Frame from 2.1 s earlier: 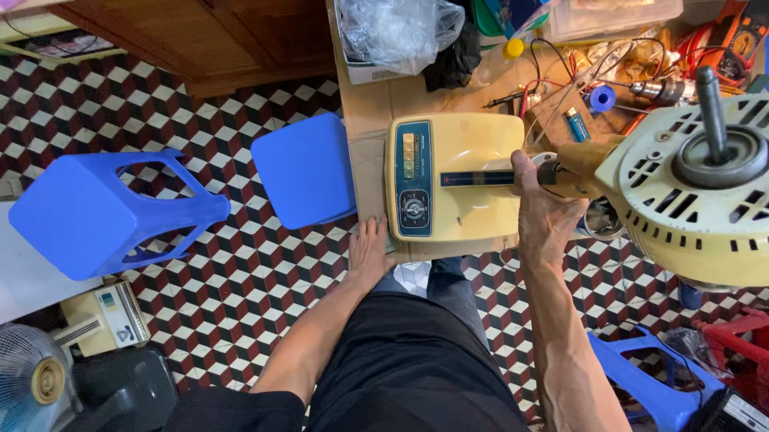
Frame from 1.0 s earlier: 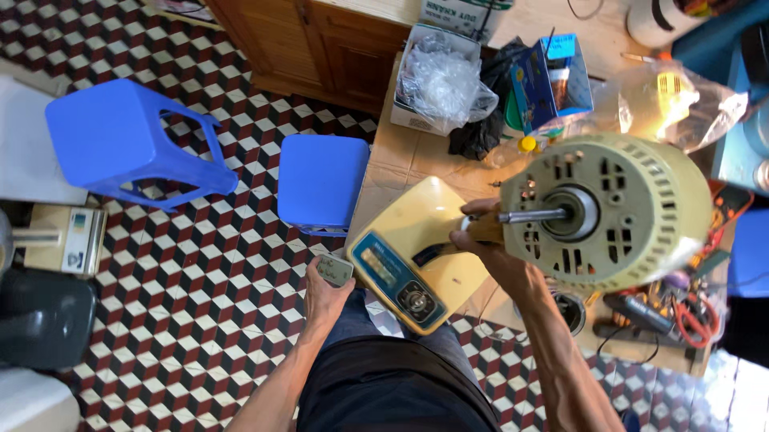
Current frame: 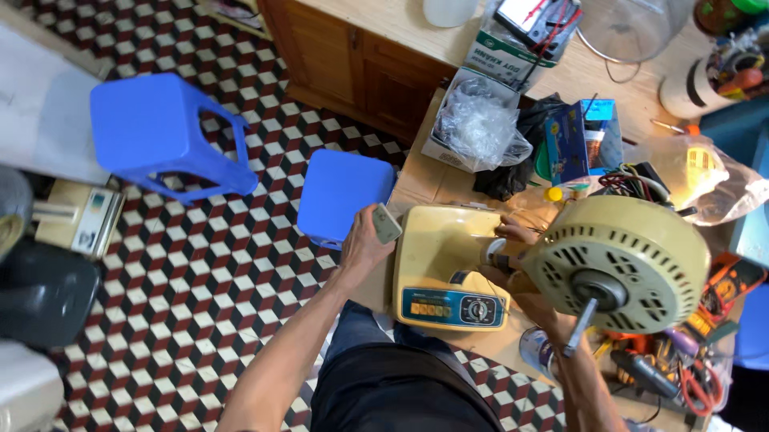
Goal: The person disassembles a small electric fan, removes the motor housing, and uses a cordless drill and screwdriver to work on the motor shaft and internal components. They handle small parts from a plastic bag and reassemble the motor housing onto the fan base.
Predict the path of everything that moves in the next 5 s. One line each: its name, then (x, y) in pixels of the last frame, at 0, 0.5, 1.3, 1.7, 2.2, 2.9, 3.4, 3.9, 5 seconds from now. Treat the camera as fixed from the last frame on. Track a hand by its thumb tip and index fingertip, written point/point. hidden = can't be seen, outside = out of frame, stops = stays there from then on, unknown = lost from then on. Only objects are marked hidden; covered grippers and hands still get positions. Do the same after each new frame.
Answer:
yellow electric fan: (529, 266) (502, 273) (479, 204) (484, 199) (484, 205) (488, 224) (499, 214) (502, 212) (460, 202)
small grey-green rectangular piece: (384, 223) (419, 171) (412, 155) stops
left hand: (394, 239)/(374, 203) (428, 185)/(416, 143) (540, 154)/(559, 80) (538, 148)/(561, 76) (541, 159)/(564, 86) (550, 190)/(570, 119) (570, 177)/(584, 105) (566, 179)/(575, 107) (456, 177)/(475, 142)
right hand: (484, 271)/(503, 230) (473, 258)/(495, 241) (590, 209)/(672, 165) (598, 197)/(675, 157) (603, 205)/(682, 163) (611, 244)/(684, 200) (635, 217)/(698, 172) (627, 217)/(685, 166) (636, 315)/(677, 283)

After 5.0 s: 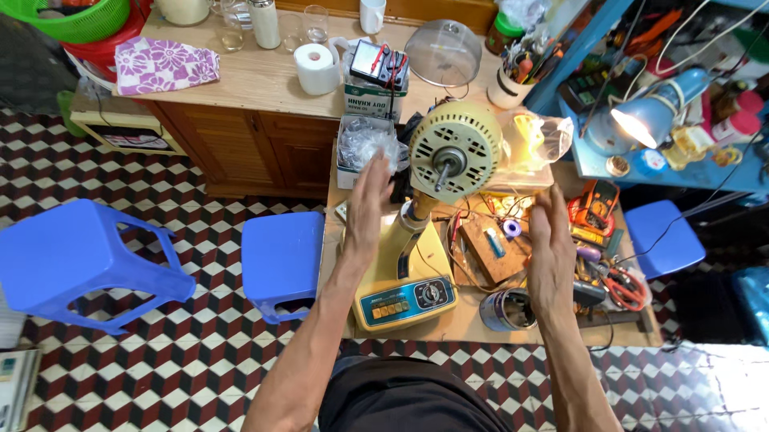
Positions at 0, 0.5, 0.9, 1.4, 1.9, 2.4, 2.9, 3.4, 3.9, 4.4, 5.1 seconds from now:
yellow vented motor cover: (529, 136) (529, 136) (529, 136) (512, 130) (508, 129) (506, 132) (502, 117) (443, 209) (431, 205) stops
clear plastic parts bag: (535, 140) (535, 140) (535, 140) (535, 140) (520, 117) (508, 135) (524, 132) (506, 128) (506, 128) (499, 142) (482, 151)
left hand: (375, 169)/(381, 149) (430, 277)/(436, 288) (513, 218)/(507, 206) (509, 141)/(504, 120) (501, 157)/(489, 130) (518, 141)/(499, 110) (519, 126)/(486, 95) (462, 215)/(430, 194) (513, 157)/(520, 146) (472, 178)/(467, 144) (461, 168)/(459, 157)
right hand: (539, 213)/(556, 187) (511, 306)/(496, 303) (512, 291)/(518, 276) (541, 207)/(538, 200) (525, 139)/(525, 117) (520, 165)/(520, 144) (524, 165)/(524, 144) (520, 168)/(517, 154) (502, 178)/(498, 171) (515, 160)/(522, 138) (485, 168)/(482, 168)

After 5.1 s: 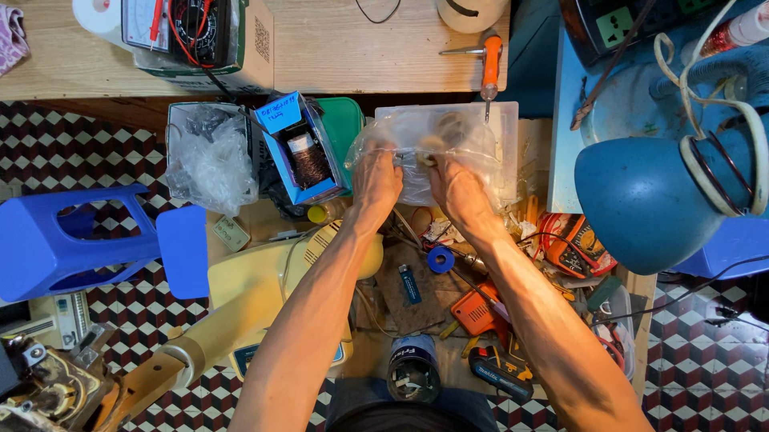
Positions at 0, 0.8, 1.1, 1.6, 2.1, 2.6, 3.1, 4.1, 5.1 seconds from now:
clear plastic parts bag: (423, 150) (449, 151) (456, 149) (458, 143) (446, 154) stops
round black knob: (451, 130) (451, 130) (451, 130) (458, 131) (443, 135) (441, 157) (461, 161) (471, 185) (461, 194)
left hand: (397, 169)/(394, 148) (403, 157)/(405, 154) (425, 138)/(424, 132) (460, 146)/(457, 103) (454, 138)/(439, 124) (428, 138)/(441, 156) (430, 138)/(453, 145) (462, 198)/(459, 180) (448, 194)/(447, 184)
right hand: (435, 174)/(434, 169) (473, 137)/(483, 134) (479, 142)/(476, 124) (474, 142)/(473, 119) (475, 151)/(470, 134) (429, 178)/(452, 138) (450, 176)/(476, 145) (501, 175)/(475, 175) (479, 198)/(468, 178)

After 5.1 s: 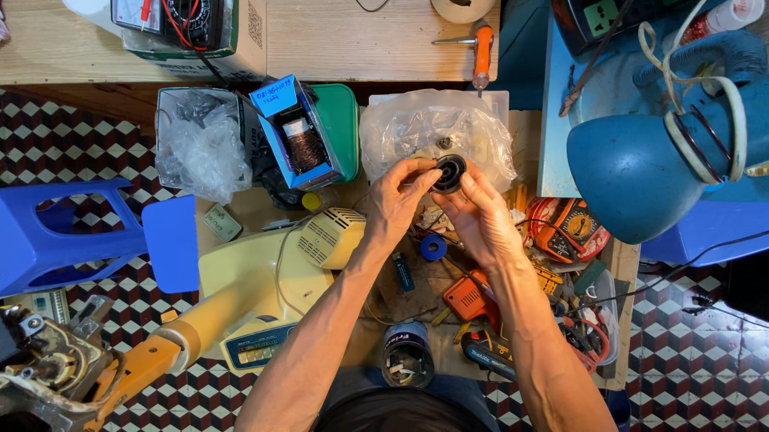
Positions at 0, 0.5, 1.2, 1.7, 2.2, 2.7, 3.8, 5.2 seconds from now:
round black knob: (448, 173) (457, 192) (451, 156) (464, 163) hidden hidden (457, 154) (457, 154)
small screw: hidden hidden hidden hidden hidden hidden (442, 244) (446, 332)
left hand: (435, 175)/(434, 167) (440, 198)/(442, 197) (418, 145)/(408, 136) (417, 160)/(412, 153) (403, 172)/(396, 153) (404, 179)/(402, 162) (425, 248)/(430, 219) (432, 331)/(437, 323)
right hand: (466, 178)/(455, 161) (461, 207)/(469, 181) (438, 172)/(458, 143) (462, 161)/(470, 138) (449, 157)/(451, 141) (444, 146)/(441, 136) (468, 250)/(454, 239) (471, 343)/(457, 343)

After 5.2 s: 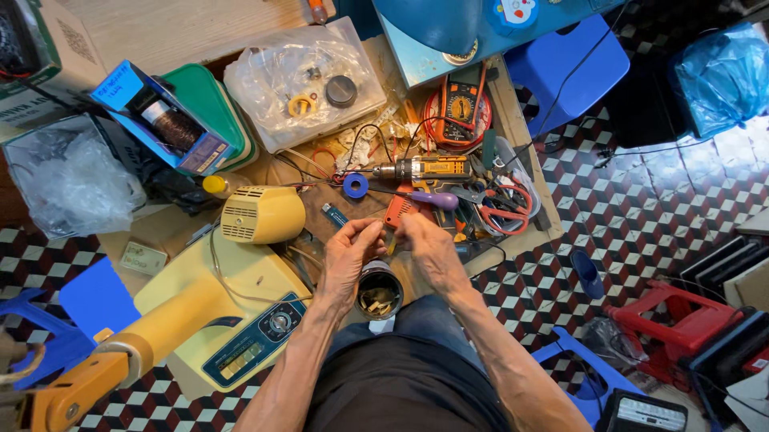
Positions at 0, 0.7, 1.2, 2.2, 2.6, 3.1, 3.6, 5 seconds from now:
small screw: (387, 226) (339, 229) (336, 223) (253, 267) (222, 346) outside outside outside
purple-handled screwdriver: (430, 198) (416, 177) (397, 246) stops
yellow and black cordless drill: (439, 175) (439, 175) (426, 164) (484, 264) outside outside outside outside
left hand: (374, 228)/(378, 224) (332, 238)/(337, 226) (329, 233)/(336, 222) (241, 275)/(256, 267) (193, 318)/(220, 316) outside outside outside
right hand: (410, 222)/(403, 234) (425, 183)/(435, 176) (405, 199)/(408, 193) (466, 285)/(460, 248) outside/(373, 419) outside outside outside

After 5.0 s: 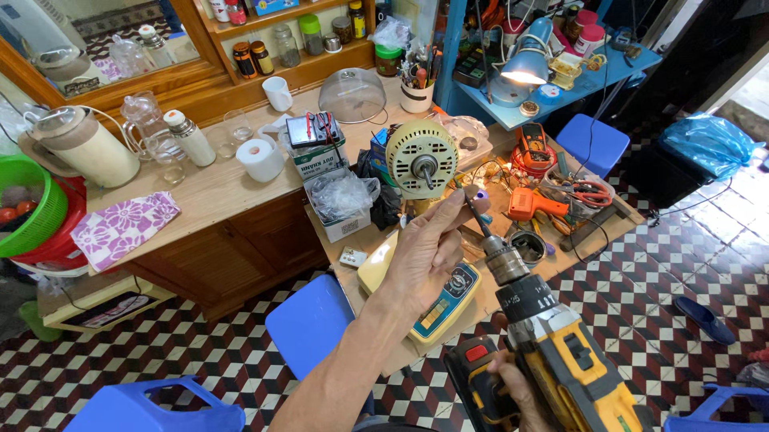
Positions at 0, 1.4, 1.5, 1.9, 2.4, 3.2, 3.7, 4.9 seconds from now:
yellow and black cordless drill: (553, 360) (521, 273) (521, 274) (518, 249) (527, 244) stops
left hand: (453, 198)/(475, 199) (421, 154)/(409, 123) (422, 154)/(410, 123) (422, 153)/(410, 119) (423, 153)/(412, 122) stops
right hand: (507, 359)/(522, 332) (480, 282)/(485, 277) (478, 281)/(487, 275) (466, 265)/(486, 245) (474, 260)/(485, 259) (467, 255)/(480, 245) (472, 260)/(485, 252) (472, 263)/(492, 241)

